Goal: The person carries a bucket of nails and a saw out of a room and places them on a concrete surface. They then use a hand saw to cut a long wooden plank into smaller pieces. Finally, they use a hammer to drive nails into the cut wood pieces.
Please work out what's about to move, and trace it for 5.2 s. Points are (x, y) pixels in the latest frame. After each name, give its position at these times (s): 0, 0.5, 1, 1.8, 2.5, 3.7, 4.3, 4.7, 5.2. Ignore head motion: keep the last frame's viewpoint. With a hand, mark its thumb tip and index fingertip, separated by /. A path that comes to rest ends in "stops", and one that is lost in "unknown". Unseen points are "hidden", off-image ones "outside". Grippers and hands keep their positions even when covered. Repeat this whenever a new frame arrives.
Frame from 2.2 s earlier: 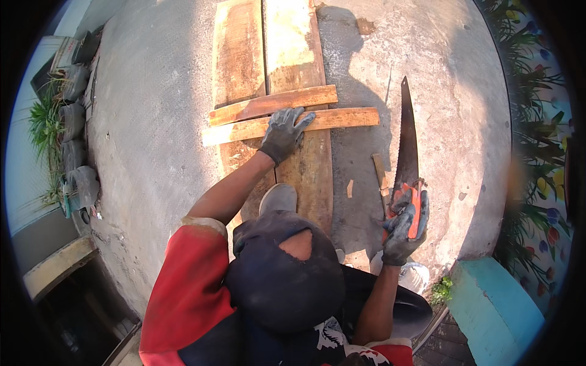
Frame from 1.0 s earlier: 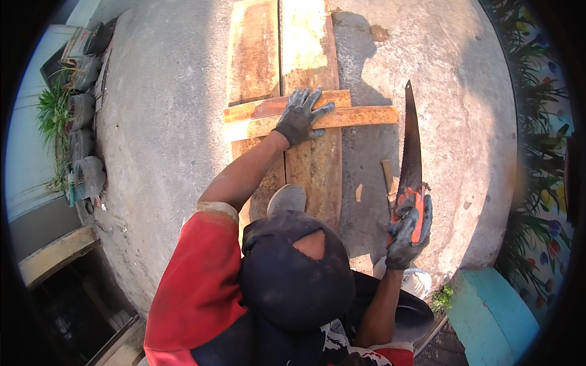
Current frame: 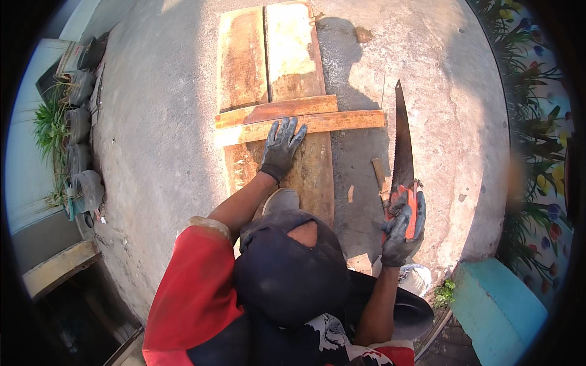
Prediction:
hand saw with orange handle: (403, 165) (414, 164) (417, 170) (420, 164) stops
shorter wooden slat: (277, 110) (277, 110) (277, 110) (283, 116) (217, 141) (167, 112) (182, 109) (184, 109) (214, 89)
longer wooden slat: (300, 124) (308, 125) (303, 127) (302, 126) (310, 129) (350, 116) stops
wide brown wooden plank: (247, 156) (247, 156) (247, 156) (247, 156) (247, 156) (247, 156) (238, 130) (237, 124) (240, 111)
left hand: (293, 145)/(303, 125) (281, 142)/(278, 100) (286, 142)/(297, 127) (269, 142)/(256, 117) (231, 158)/(226, 154) (159, 116)/(163, 107) (168, 126)/(170, 104) (170, 123)/(171, 103) (193, 107)/(192, 83)
right hand: (405, 211)/(417, 195) (426, 205)/(430, 191) (436, 209)/(431, 212) (356, 146)/(368, 144) (280, 144)/(313, 135) (290, 110)/(309, 107) (259, 111)/(288, 110) (259, 103)/(283, 111) (288, 105)/(309, 110)

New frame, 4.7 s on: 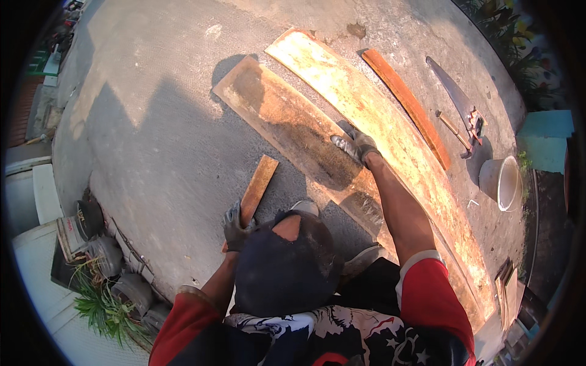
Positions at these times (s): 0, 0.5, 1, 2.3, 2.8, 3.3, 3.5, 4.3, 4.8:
shorter wooden slat: (251, 199) (271, 157) (266, 163) (278, 149) (349, 68) (351, 70) (275, 149) (348, 73) (348, 73)
wide brown wooden plank: (334, 169) (327, 156) stops
wide pale wooden plank: (385, 133) (385, 133) (379, 126) (362, 137) stops
left hand: (251, 221)/(236, 203) (267, 189)/(248, 169) (257, 195)/(245, 179) (279, 151)/(278, 151) (280, 149)/(273, 139) (284, 150)/(275, 140) (282, 153)/(270, 145) (269, 160)/(261, 157) (286, 150)/(284, 142)
right hand: (333, 139)/(348, 132) (367, 122)/(377, 115) (382, 90)/(394, 97) (356, 92)/(363, 81) (341, 74)/(349, 71) (340, 75)/(346, 73) (343, 74)/(352, 75) stops

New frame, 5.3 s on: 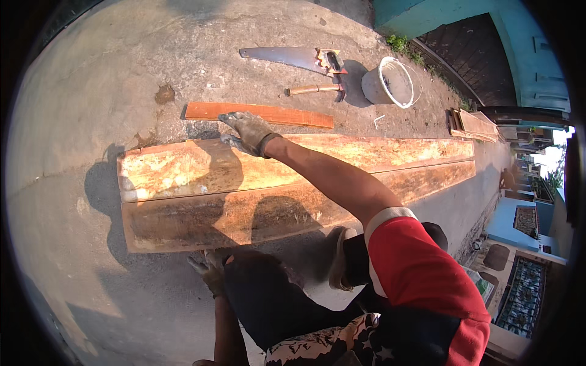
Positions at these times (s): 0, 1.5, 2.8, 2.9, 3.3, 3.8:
claw hammer with wooden handle: (320, 89) hidden (337, 97) (335, 89) (243, 116) (209, 116)
left hand: (211, 254)/(194, 251) (366, 69)/(361, 69) (194, 161)/(188, 160) (197, 164)/(190, 162) (202, 158)/(192, 155) (203, 157)/(193, 155)
right hand: (228, 138)/(228, 120) (385, 70)/(382, 76) (328, 90)/(326, 93) (330, 97)/(333, 99) (262, 123)/(257, 123) (226, 127)/(214, 122)

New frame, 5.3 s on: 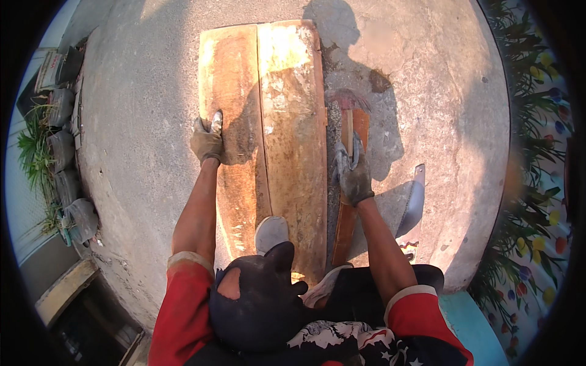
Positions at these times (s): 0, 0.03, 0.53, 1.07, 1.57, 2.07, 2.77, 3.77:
claw hammer with wooden handle: (347, 124) (346, 125) (341, 132) (342, 125) (361, 118) (316, 140) (386, 221) (360, 260)
left hand: (220, 114)/(200, 120) (219, 115)/(199, 120) (212, 112)/(197, 121) (209, 111)/(194, 117) (211, 114)/(201, 123) (203, 115)/(191, 120) (293, 80)/(302, 58) (316, 197)/(316, 182)
right hand: (340, 148)/(345, 137) (338, 151)/(344, 139) (329, 159)/(343, 143) (333, 152)/(340, 138) (339, 156)/(346, 140) (316, 166)/(325, 149) (403, 247)/(403, 237) (385, 317)/(384, 314)

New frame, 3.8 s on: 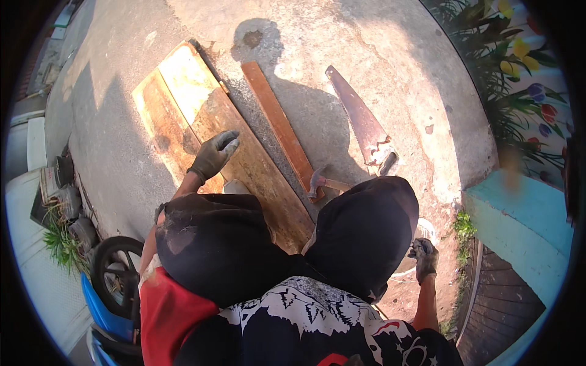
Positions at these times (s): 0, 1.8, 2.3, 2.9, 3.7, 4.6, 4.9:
claw hammer with wooden handle: (330, 184) (330, 184) (339, 187) (192, 106) (179, 104) (200, 103) (187, 95)
handful of nails: (414, 250) (285, 99) (289, 116) stops
left hand: (236, 143)/(235, 134) (271, 108)/(270, 101) (197, 105)/(198, 105) (199, 107)/(195, 104) (192, 109)/(189, 108) (160, 160)/(164, 161) (162, 164)/(166, 164)
right hand: (417, 242)/(415, 239) (287, 101)/(287, 98) (356, 195)/(357, 182) (223, 124)/(226, 113) (212, 114)/(211, 101) (230, 114)/(232, 104) (223, 105)/(224, 91)

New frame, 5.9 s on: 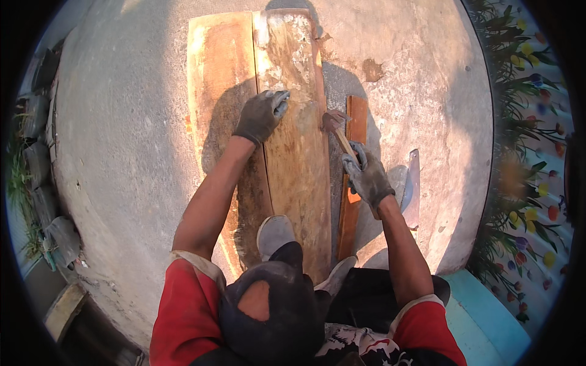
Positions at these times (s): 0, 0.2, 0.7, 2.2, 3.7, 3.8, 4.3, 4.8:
claw hammer with wooden handle: (342, 139) (339, 139) (327, 120) (320, 127) (288, 123) (286, 128) (180, 81) (168, 91)
wide brown wooden plank: (247, 197) (247, 197) (247, 197) (247, 197) (239, 188) (239, 190) (242, 197) (241, 195)
left hand: (285, 104)/(284, 92) (282, 109)/(281, 97) (281, 104)/(278, 97) (237, 114)/(235, 107) (207, 126)/(200, 141) (209, 123)/(201, 138) (214, 128)/(202, 134) (216, 128)/(207, 138)
right hand: (344, 159)/(347, 148) (338, 157)/(342, 146) (322, 145)/(327, 134) (312, 151)/(321, 134) (290, 153)/(296, 134) (288, 156)/(295, 136) (212, 95)/(206, 74) (161, 91)/(161, 87)

